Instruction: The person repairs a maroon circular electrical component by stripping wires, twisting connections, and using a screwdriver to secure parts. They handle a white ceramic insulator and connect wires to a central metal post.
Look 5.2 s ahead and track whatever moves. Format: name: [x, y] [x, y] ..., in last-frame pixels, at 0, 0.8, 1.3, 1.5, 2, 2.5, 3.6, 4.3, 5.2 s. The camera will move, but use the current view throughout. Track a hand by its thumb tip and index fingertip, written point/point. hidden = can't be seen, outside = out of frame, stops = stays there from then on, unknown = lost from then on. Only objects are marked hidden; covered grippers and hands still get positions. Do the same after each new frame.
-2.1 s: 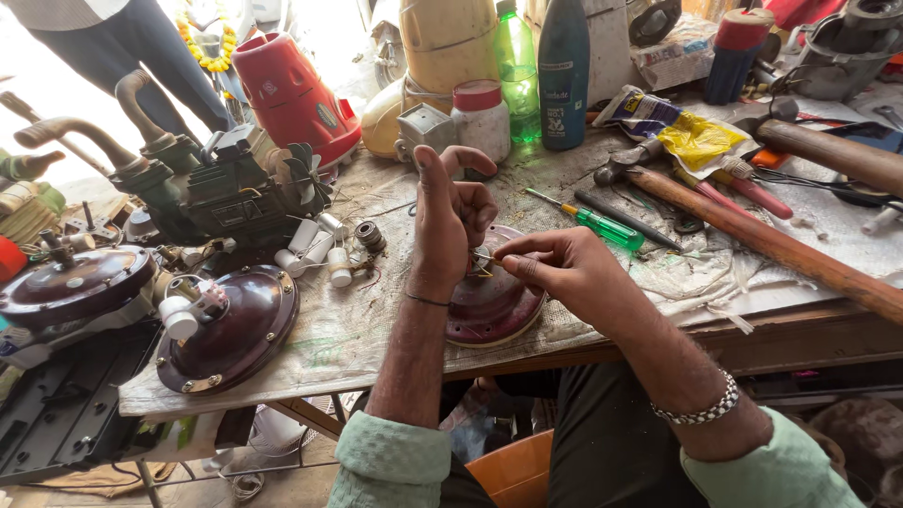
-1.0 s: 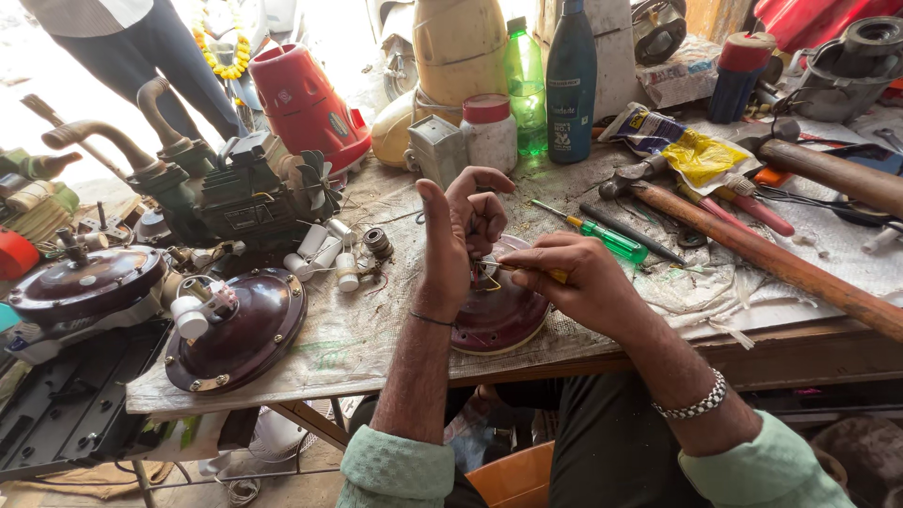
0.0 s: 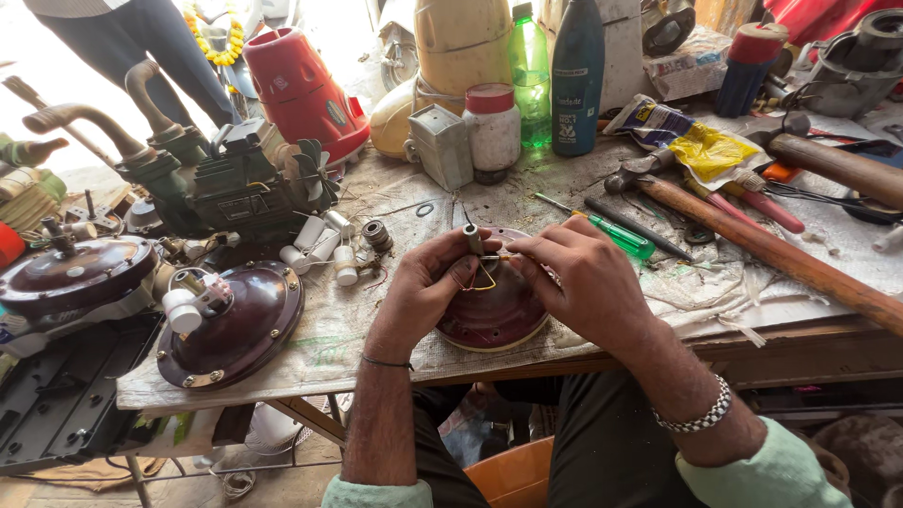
orange-handled screwdriver: [521, 258] [528, 269] [548, 268] [610, 229] [635, 208] [632, 209] [622, 217] [622, 216] [628, 221]
left hand: [472, 261]/[488, 236] [478, 279]/[487, 240] [481, 276]/[489, 240] [488, 277]/[490, 239] [451, 293]/[454, 278] [491, 249]/[449, 230] [460, 265]/[467, 240] [432, 267]/[440, 249] [335, 268]/[329, 247]
right hand: [514, 264]/[511, 249] [526, 295]/[490, 271] [578, 278]/[547, 259] [630, 243]/[614, 212] [657, 225]/[643, 190] [634, 225]/[631, 194] [617, 236]/[620, 204] [619, 240]/[624, 206] [624, 242]/[628, 205]

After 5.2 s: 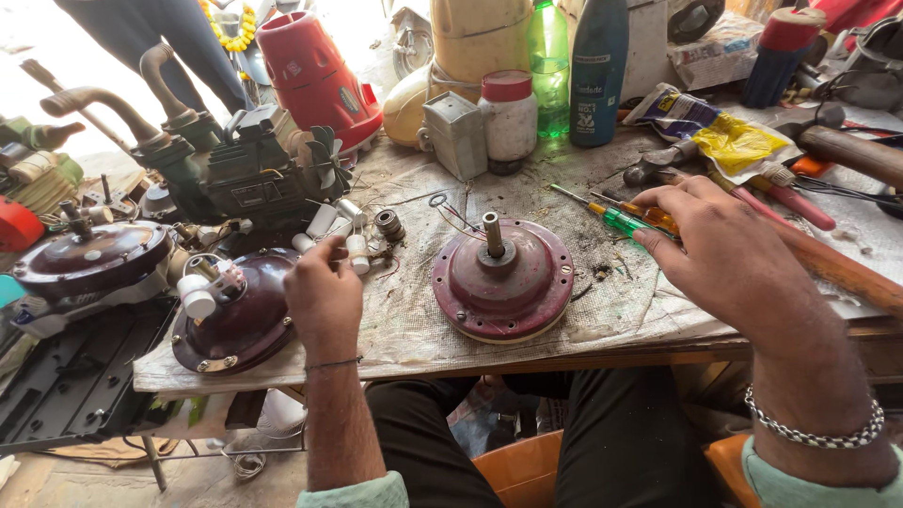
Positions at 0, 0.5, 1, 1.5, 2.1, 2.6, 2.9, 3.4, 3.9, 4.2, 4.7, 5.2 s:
orange-handled screwdriver: [646, 214] [647, 216] [629, 231] [596, 267] [579, 300] [601, 285] [563, 292] [532, 278] [529, 254] [526, 247] [526, 243] [524, 275]
white capacitor with terminal block bracket: [361, 253] [372, 250] [376, 215] [445, 227] [508, 262] [508, 259] [505, 258] [487, 267] [482, 259] stops
left hand: [346, 256]/[340, 236] [370, 262]/[373, 246] [388, 229]/[384, 211] [455, 252]/[451, 233] [514, 288]/[511, 266] [509, 285]/[510, 263] [514, 299]/[513, 256] [495, 293]/[474, 269] [485, 288]/[464, 255] [488, 288]/[459, 232] [485, 273]/[469, 217] [487, 280]/[472, 221]
right hand: [641, 236]/[646, 198] [643, 242]/[652, 205] [602, 243]/[606, 216] [574, 273]/[569, 243] [551, 303]/[544, 272] [572, 293]/[562, 260] [539, 301]/[535, 258] [519, 277]/[515, 236] [509, 257]/[509, 222] [503, 255]/[505, 220] [500, 250]/[516, 225] [509, 266]/[505, 243]

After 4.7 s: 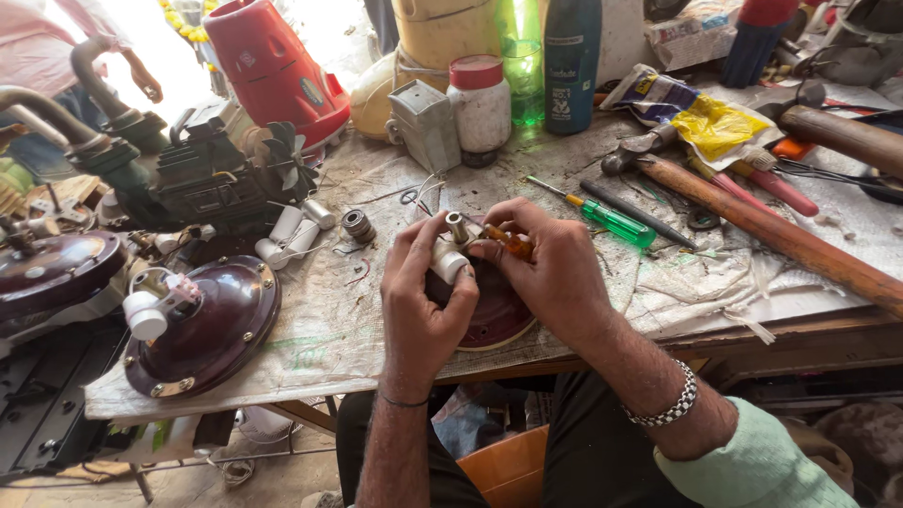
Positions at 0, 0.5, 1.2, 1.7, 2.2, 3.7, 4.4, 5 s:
orange-handled screwdriver: [504, 238] [502, 272] [500, 258] [561, 260] [529, 277] [509, 267] [526, 277] [513, 265]
left hand: [461, 272]/[442, 214] [464, 280]/[446, 218] [471, 275]/[450, 206] [485, 259]/[456, 208] stops
right hand: [477, 247]/[492, 220] [486, 264]/[481, 240] [483, 257]/[486, 238] [547, 273]/[547, 237] [528, 295]/[513, 260] [513, 284]/[521, 262] [511, 288]/[537, 266] [518, 276]/[540, 279]

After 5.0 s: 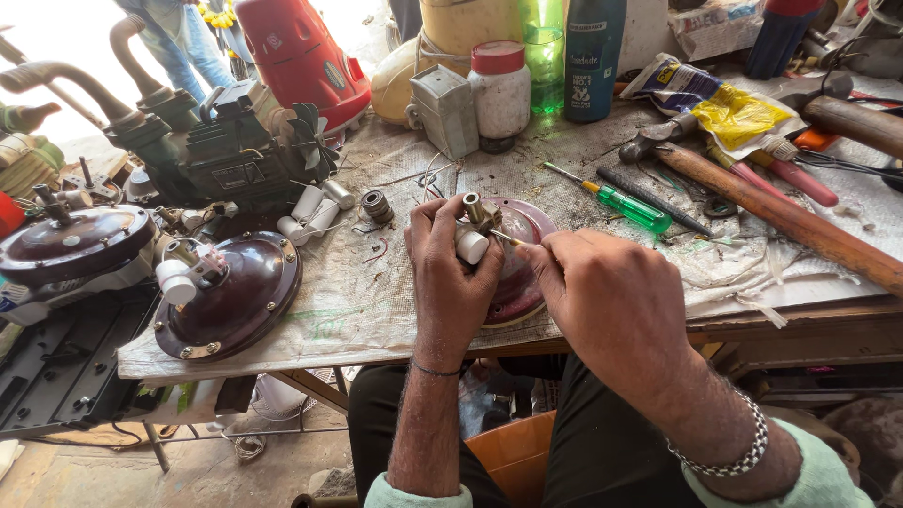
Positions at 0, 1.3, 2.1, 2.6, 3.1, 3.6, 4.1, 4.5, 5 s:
right hand: [532, 260]/[553, 263] [524, 268]/[525, 246] [528, 275]/[521, 240] [534, 274]/[524, 241] [536, 269]/[526, 242] [531, 275]/[521, 239] [517, 267]/[517, 239] [526, 275]/[525, 249] [528, 267]/[512, 236]

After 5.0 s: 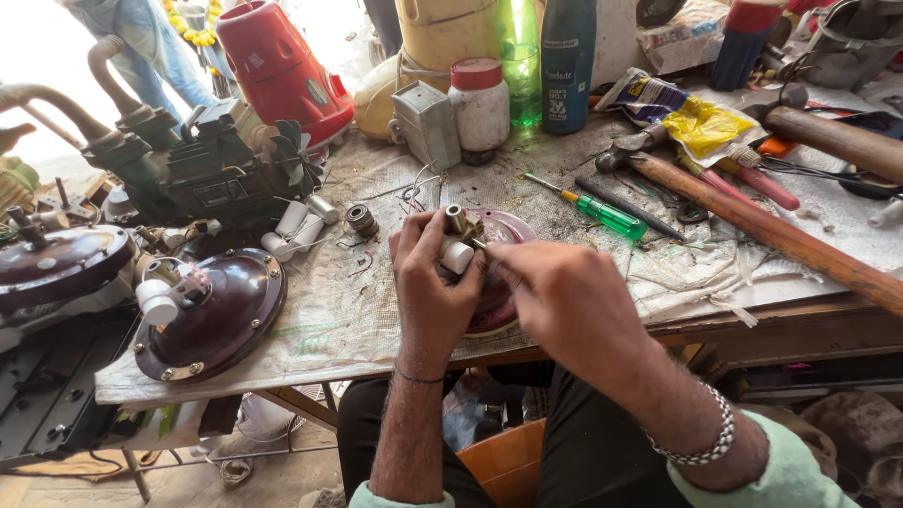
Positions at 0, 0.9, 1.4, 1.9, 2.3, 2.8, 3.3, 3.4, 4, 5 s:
orange-handled screwdriver: [495, 254] [507, 240] [503, 240] [519, 238] [541, 228] [527, 226] [526, 253] [517, 254] [527, 258] hidden
white capacitor with terminal block bracket: [457, 253] [466, 245] [472, 244] [470, 238] [458, 235] [455, 230] [471, 242] stops
left hand: [477, 255]/[453, 212] [491, 241]/[464, 203] [493, 240]/[462, 197] [489, 238]/[469, 197] [501, 246]/[448, 179] [484, 249]/[453, 184] [492, 245]/[482, 189] [489, 245]/[481, 188] [491, 246]/[480, 191] [483, 241]/[476, 183]
right hand: [512, 276]/[495, 246] [514, 253]/[497, 227] [541, 273]/[514, 244] [508, 246]/[493, 226] [532, 247]/[532, 224] [499, 234]/[499, 214] [534, 280]/[519, 247] [528, 276]/[508, 244] [530, 284]/[513, 251] [519, 275]/[501, 239]

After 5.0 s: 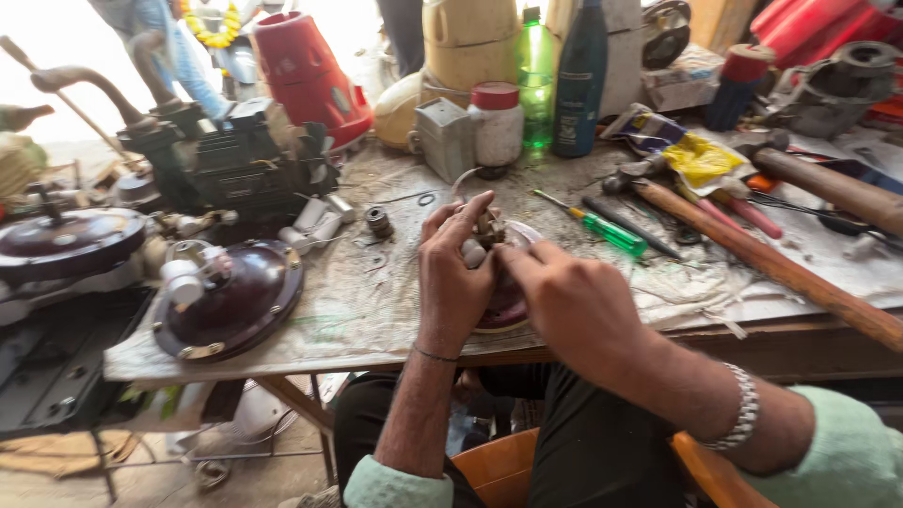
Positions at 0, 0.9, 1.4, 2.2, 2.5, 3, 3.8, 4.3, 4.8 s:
orange-handled screwdriver: hidden [577, 232] [611, 236] [609, 245] [562, 263] [593, 231] [561, 251] [567, 261] [575, 243]
white capacitor with terminal block bracket: [476, 248] [482, 219] [489, 219] [492, 253] [504, 232] [502, 227] [487, 222] [489, 221] [477, 217]
left hand: [490, 251]/[489, 195] [497, 274]/[465, 189] [497, 219]/[482, 215] [471, 223]/[486, 197] [490, 215]/[486, 207] [494, 211]/[483, 218] [467, 212]/[461, 205] [488, 254]/[489, 190] [497, 254]/[483, 202]
right hand: [524, 285]/[509, 250] [538, 233]/[547, 210] [578, 216]/[604, 203] [562, 248]/[574, 234] [531, 268]/[537, 229] [554, 236]/[568, 219] [536, 259]/[532, 191] [548, 273]/[555, 257] [554, 254]/[564, 245]

